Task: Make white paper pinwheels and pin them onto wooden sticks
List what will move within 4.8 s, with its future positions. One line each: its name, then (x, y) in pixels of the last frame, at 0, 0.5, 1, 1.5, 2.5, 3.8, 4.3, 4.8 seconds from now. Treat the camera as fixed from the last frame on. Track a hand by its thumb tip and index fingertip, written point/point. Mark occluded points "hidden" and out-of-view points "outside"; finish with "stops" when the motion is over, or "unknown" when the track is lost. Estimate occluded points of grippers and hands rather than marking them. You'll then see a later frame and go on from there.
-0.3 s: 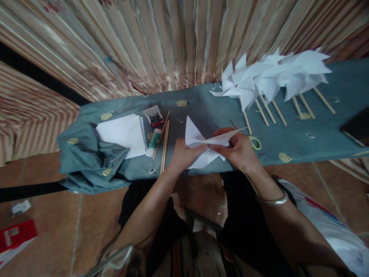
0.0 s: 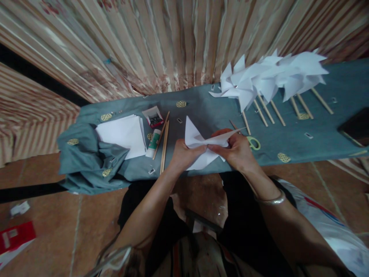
white paper pinwheel: (206, 145) (204, 147) (202, 149) (205, 150) (214, 144) (219, 160) (232, 160) (228, 181)
wooden stick: (165, 147) (165, 147) (165, 147) (165, 147) (163, 147) (192, 143) (207, 147) (202, 152)
left hand: (207, 147)/(202, 147) (206, 149)/(202, 150) (203, 151)/(199, 149) (210, 153)/(202, 150) (167, 143)/(169, 137) (195, 150)/(194, 146) (209, 152)/(206, 154) (213, 153)/(207, 145)
right hand: (207, 146)/(212, 139) (205, 148)/(211, 141) (201, 150)/(208, 142) (206, 154)/(211, 142) (215, 147)/(218, 136) (230, 160)/(225, 153) (247, 158)/(240, 152) (233, 173)/(228, 173)

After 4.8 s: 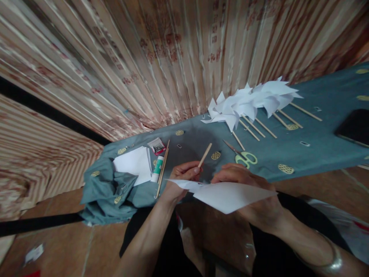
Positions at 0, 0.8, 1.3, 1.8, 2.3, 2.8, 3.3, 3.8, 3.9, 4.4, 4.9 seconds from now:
white paper pinwheel: (214, 192) (224, 180) (227, 182) (229, 183) (224, 163) (214, 159) (207, 160) (206, 158) (205, 158) (205, 161) (194, 169)
wooden stick: (197, 171) (205, 177) (208, 179) (211, 181) (203, 186) (196, 189) (192, 190) (191, 192) (191, 192) (195, 201) (192, 213)
left hand: (203, 170)/(202, 164) (214, 183)/(206, 176) unknown
right hand: (220, 185)/(212, 184) (230, 174)/(225, 169) (237, 182)/(230, 170) (237, 185)/(230, 169) (227, 164)/(230, 157) (213, 161)/(215, 152) (206, 162)/(210, 156) (205, 160)/(206, 154) (204, 160)/(206, 154) (205, 165)/(205, 157) (193, 172)/(196, 165)

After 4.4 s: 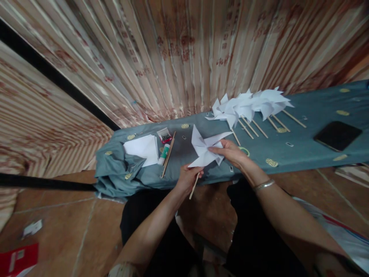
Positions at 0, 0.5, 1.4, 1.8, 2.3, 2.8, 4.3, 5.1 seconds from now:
white paper pinwheel: (207, 148) (196, 155) (198, 165) stops
wooden stick: (198, 175) (195, 184) (199, 192) stops
left hand: (206, 167)/(203, 166) (201, 175)/(198, 173) (202, 181)/(199, 182) (202, 180)/(202, 181) (202, 180)/(201, 183) (202, 179)/(202, 182) (198, 175)/(205, 182) (199, 176)/(205, 182)
right hand: (207, 151)/(207, 146) (195, 157)/(198, 153) (198, 164)/(201, 160) (198, 165)/(202, 161) (198, 165)/(203, 161) (198, 165)/(204, 161) (197, 165)/(202, 163) (198, 165)/(202, 163)

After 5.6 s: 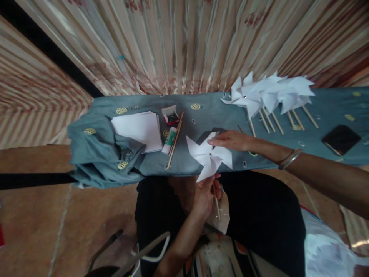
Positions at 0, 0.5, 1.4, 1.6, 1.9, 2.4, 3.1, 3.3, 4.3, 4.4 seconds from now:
white paper pinwheel: (210, 154) (218, 134) (219, 98) (214, 97) (213, 96) (218, 90) (227, 95) stops
wooden stick: (214, 189) (225, 175) (220, 134) (217, 133) (214, 131) (218, 123) (225, 127) stops
left hand: (217, 174)/(219, 176) (230, 158)/(230, 161) (228, 118)/(226, 125) (223, 117)/(222, 124) (221, 116)/(222, 121) (224, 126)/(218, 124) (232, 131)/(223, 130) stops
right hand: (207, 142)/(219, 151) (244, 122)/(235, 133) (231, 135)/(228, 147) (218, 146)/(217, 158) (213, 147)/(213, 158) (215, 141)/(217, 151) (235, 119)/(234, 117) (237, 120)/(234, 118) (232, 125)/(230, 129) (241, 119)/(236, 127)

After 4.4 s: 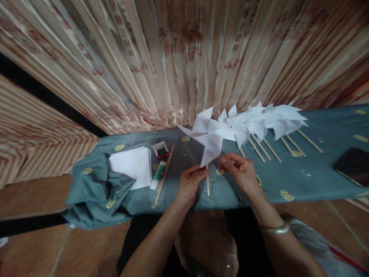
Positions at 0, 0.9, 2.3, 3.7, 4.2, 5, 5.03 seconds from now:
white paper pinwheel: (207, 134) (212, 136) (205, 135) (198, 131) (216, 142) stops
wooden stick: (208, 165) (210, 168) (207, 165) (204, 162) (216, 176) stops
left hand: (213, 171)/(208, 167) (216, 174)/(211, 169) (213, 170)/(208, 166) (210, 171)/(206, 166) (221, 184)/(215, 179) stops
right hand: (219, 158)/(220, 164) (239, 147)/(241, 147) (216, 163)/(217, 167) (202, 180)/(207, 187) (246, 144)/(245, 141) (235, 151)/(237, 150) (235, 151)/(236, 150)

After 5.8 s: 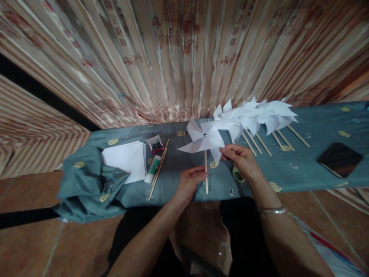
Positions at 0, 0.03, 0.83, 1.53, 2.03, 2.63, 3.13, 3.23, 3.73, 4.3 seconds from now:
white paper pinwheel: (205, 135) (205, 135) (203, 134) (203, 134) (204, 135) (213, 138) (212, 137) (212, 136) (207, 135) (206, 134)
wooden stick: (206, 164) (206, 164) (205, 163) (206, 164) (206, 165) (211, 170) (209, 168) (209, 167) (207, 165) (206, 163)
right hand: (219, 149)/(220, 153) (218, 149)/(220, 153) (215, 152)/(217, 158) (210, 155)/(211, 159) (206, 158)/(208, 165) (240, 139)/(240, 138) (235, 143)/(236, 145) (233, 144)/(234, 146) (227, 148)/(227, 153) (220, 153)/(220, 159)

